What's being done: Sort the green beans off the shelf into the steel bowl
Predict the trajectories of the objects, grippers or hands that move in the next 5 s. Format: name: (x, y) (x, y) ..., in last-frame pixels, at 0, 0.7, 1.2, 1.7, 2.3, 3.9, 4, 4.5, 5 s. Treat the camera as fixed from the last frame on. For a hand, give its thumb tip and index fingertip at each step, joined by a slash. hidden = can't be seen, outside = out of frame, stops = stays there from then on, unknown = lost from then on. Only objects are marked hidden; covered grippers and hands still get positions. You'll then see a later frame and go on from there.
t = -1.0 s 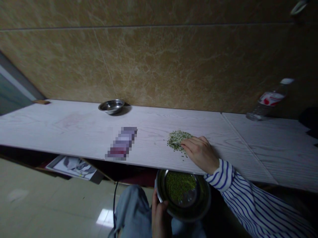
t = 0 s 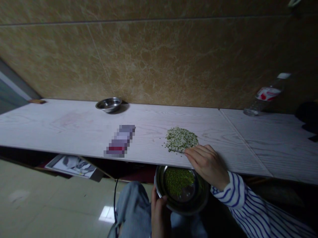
clear plastic semicircular scraper: (182, 153) (188, 152) (190, 153) (193, 160) (165, 129) (162, 142) (158, 142) (163, 155) (175, 156)
right hand: (187, 153)/(185, 155) (194, 155)/(190, 156) (198, 158)/(195, 160) (203, 164)/(200, 166) (172, 129)/(169, 130) (169, 138)/(167, 140) (165, 137)/(163, 139) (173, 150)/(169, 154) (187, 155)/(180, 155)

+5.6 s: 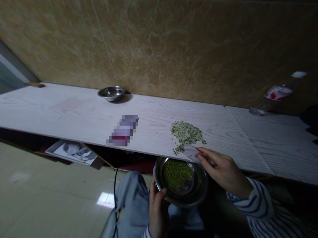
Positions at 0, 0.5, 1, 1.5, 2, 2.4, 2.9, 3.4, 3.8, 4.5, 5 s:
large steel bowl with green beans: (181, 180) (180, 180) (180, 180) (179, 180) (176, 179) (173, 177) (172, 177) stops
clear plastic semicircular scraper: (190, 151) (188, 153) (189, 153) (188, 150) (183, 152) (179, 155) (182, 152) (188, 151) (190, 150) (189, 147) (187, 144)
left hand: (163, 187)/(159, 173) (163, 187)/(159, 174) (163, 186)/(158, 172) (162, 186)/(157, 171) (159, 184)/(155, 171) (156, 183)/(153, 170) stops
right hand: (201, 156)/(194, 150) (198, 157)/(191, 151) (199, 157)/(192, 151) (198, 154)/(192, 148) (194, 155)/(187, 148) (191, 158)/(183, 153) (194, 157)/(187, 150) (197, 156)/(190, 149) (199, 154)/(192, 147) (196, 151)/(192, 144) (193, 149)/(188, 142)

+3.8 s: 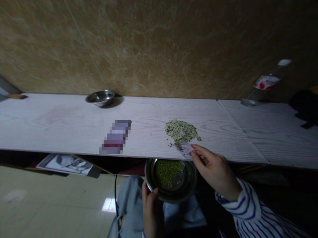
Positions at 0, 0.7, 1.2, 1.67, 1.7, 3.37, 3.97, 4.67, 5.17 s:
large steel bowl with green beans: (171, 178) (170, 178) (169, 178) (165, 176) (165, 176) (181, 185) (189, 187) (188, 186) (187, 185)
clear plastic semicircular scraper: (186, 149) (185, 145) (182, 143) (177, 139) (176, 139) (202, 149) (199, 152) (196, 150) (196, 153)
right hand: (194, 152)/(188, 146) (192, 149)/(187, 142) (188, 148)/(183, 141) (183, 143)/(179, 136) (183, 143)/(179, 136) (215, 151)/(207, 146) (212, 152)/(203, 148) (208, 149)/(200, 147) (207, 152)/(199, 150)

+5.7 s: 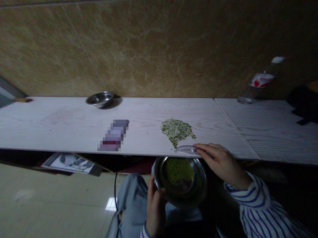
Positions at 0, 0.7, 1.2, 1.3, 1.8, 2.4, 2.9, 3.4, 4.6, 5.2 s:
clear plastic semicircular scraper: (188, 150) (180, 156) (187, 146) (187, 144) (185, 145) (194, 141) (190, 142) (190, 148) (190, 149) (188, 152)
right hand: (198, 149)/(192, 147) (192, 153)/(185, 150) (196, 146)/(190, 142) (197, 145)/(191, 141) (194, 145)/(187, 141) (204, 142)/(198, 138) (201, 143)/(194, 139) (201, 148)/(195, 144) (201, 149)/(194, 145) (200, 152)/(193, 148)

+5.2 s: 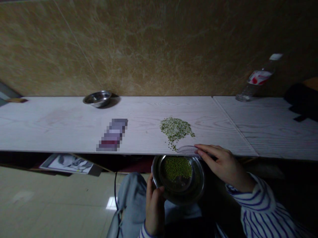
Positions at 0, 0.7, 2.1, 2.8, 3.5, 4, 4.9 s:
clear plastic semicircular scraper: (188, 151) (188, 148) (187, 148) (187, 144) (184, 147) (183, 147) (180, 145)
right hand: (199, 151)/(193, 147) (199, 149)/(192, 145) (197, 149)/(191, 144) (197, 145)/(191, 140) (195, 147)/(188, 142) (193, 147)/(186, 143) (191, 145)/(184, 140)

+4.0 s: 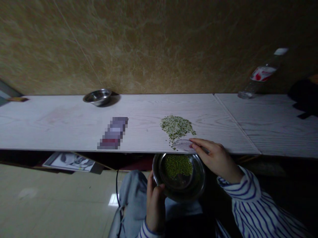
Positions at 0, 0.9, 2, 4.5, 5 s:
large steel bowl with green beans: (178, 176) (177, 176) (171, 172) hidden (175, 176)
clear plastic semicircular scraper: (184, 145) (181, 143) (175, 140) (190, 137) (176, 138)
left hand: (161, 182)/(157, 168) (160, 182)/(156, 167) (154, 178)/(151, 165) unknown
right hand: (194, 145)/(187, 141) (192, 143)/(185, 138) (184, 140)/(178, 135) (199, 137)/(194, 134) (185, 136)/(178, 134)

